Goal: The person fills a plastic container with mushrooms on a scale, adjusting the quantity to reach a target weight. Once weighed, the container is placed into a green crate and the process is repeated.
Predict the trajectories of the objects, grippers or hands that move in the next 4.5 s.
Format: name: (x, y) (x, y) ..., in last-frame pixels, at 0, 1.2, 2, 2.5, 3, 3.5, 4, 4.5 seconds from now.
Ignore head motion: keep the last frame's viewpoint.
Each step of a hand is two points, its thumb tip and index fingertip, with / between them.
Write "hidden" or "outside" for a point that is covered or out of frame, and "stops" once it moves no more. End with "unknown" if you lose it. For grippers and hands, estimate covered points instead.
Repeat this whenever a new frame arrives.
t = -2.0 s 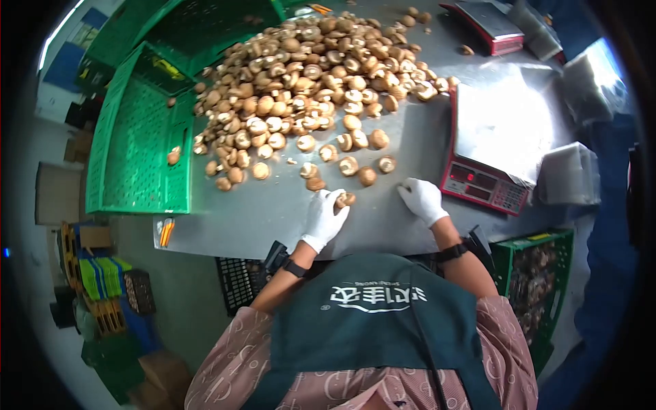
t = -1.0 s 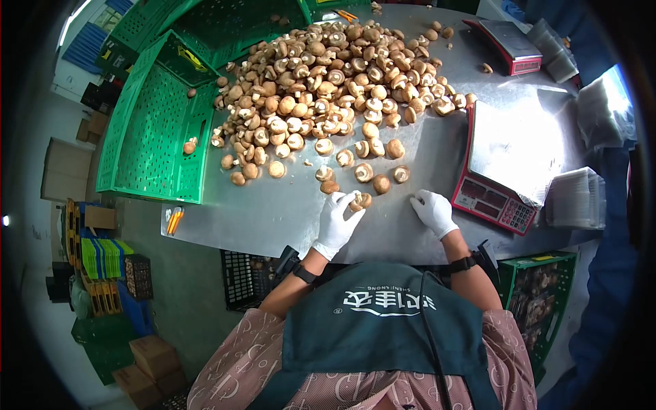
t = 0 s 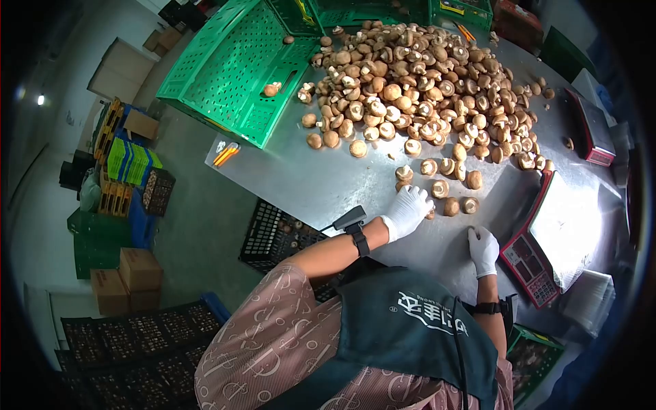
handful of brown mushrooms: (443, 197) (443, 197) (443, 197) (443, 197) (443, 197) (443, 197) (443, 203) (430, 203)
left hand: (423, 211)/(426, 207) (427, 224)/(428, 207) (440, 190)/(445, 169) (454, 167)/(464, 153) (462, 152)/(462, 142) (374, 142)/(383, 152) (403, 201)/(419, 173) (418, 218)/(425, 183)
right hand: (471, 230)/(475, 236) (470, 230)/(473, 235) (474, 193)/(482, 179) (455, 178)/(464, 163) (463, 221)/(474, 206) (467, 218)/(475, 206) (444, 224)/(458, 186) (433, 224)/(440, 187)

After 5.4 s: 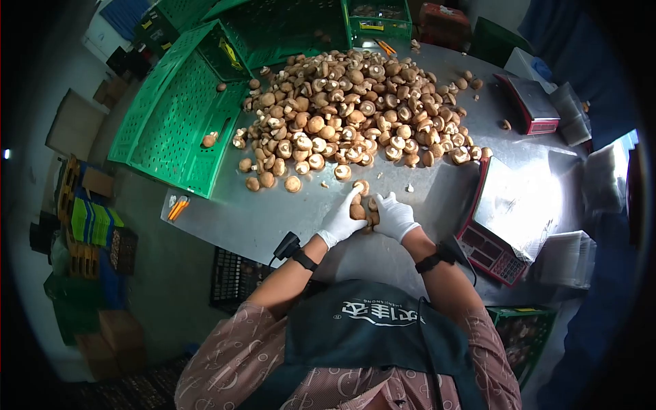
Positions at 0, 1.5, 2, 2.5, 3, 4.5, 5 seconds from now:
clear plastic clamshell container: (516, 222) (527, 229) (520, 226) stops
handful of brown mushrooms: (365, 211) (533, 235) (518, 225) stops
left hand: (365, 221)/(355, 187) (527, 245)/(549, 228) (523, 213)/(525, 196) (502, 218)/(512, 200) (350, 211)/(348, 194) (345, 193)/(346, 178) (358, 190)/(356, 181)
right hand: (376, 225)/(376, 198) (552, 241)/(551, 235) (534, 240)/(539, 234) (531, 244)/(536, 237) (457, 226)/(457, 219) (391, 253)/(392, 252) (390, 252)/(391, 253)

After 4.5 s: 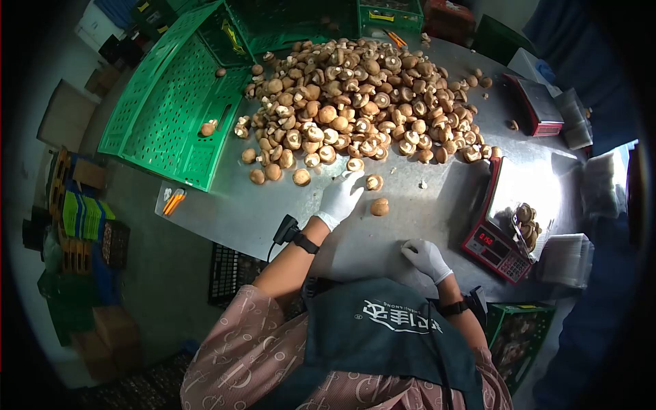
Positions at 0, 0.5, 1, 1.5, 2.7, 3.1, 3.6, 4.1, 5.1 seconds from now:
brown mushroom with white stem: (374, 182) (365, 182) (383, 212) (406, 222) (423, 251) (410, 254) (257, 269) hidden hidden
round brown mushroom: (379, 207) (379, 207) (390, 217) (416, 231) (436, 243) (423, 244) (546, 228) (539, 231) (539, 231)
brown mushroom with pale underside: (355, 165) (355, 165) (355, 165) (355, 165) (355, 165) (355, 165) (355, 165) (355, 165) (491, 195)
left hand: (360, 189)/(361, 172) (371, 185)/(369, 176) (388, 228)/(390, 205) (415, 242)/(416, 213) (424, 260)/(441, 228) (413, 261)/(427, 227) (261, 272)/(254, 250) (256, 263)/(255, 264) (489, 204)/(494, 188)
right hand: (404, 251)/(405, 250) (404, 250)/(404, 251) (404, 248)/(404, 248) (423, 235)/(420, 231) (432, 245)/(434, 235) (420, 248)/(423, 237) (541, 227)/(550, 224) (545, 237)/(550, 233) (550, 260)/(551, 258)

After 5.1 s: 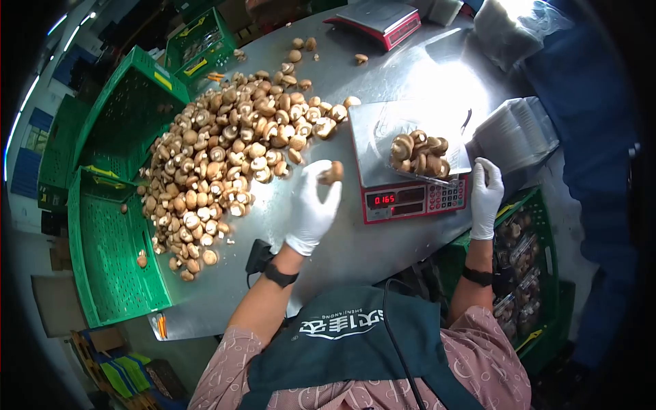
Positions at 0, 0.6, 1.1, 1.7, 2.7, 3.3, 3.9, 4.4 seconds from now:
clear plastic clamshell container: (420, 155) (420, 155) (420, 155) (424, 154) (318, 261) (331, 230) (529, 249) (536, 292)
handful of brown mushrooms: (418, 155) (418, 155) (418, 155) (424, 154) (318, 260) (332, 231) (529, 249) (536, 292)
brown mushroom with pale underside: (332, 172) (407, 144) (401, 151) hidden hidden hidden hidden hidden
left hand: (335, 183)/(327, 165) (404, 139)/(405, 112) (375, 138)/(372, 127) (379, 142)/(387, 155) (302, 288)/(301, 284) (313, 285)/(321, 286) (353, 261)/(353, 255) (338, 265)/(341, 258)
right hand: (478, 166)/(479, 161) (469, 141)/(468, 136) (470, 125)/(476, 123) (470, 174)/(458, 152) (352, 271)/(350, 256) (365, 263)/(365, 241) (528, 270)/(526, 259) (540, 305)/(538, 300)

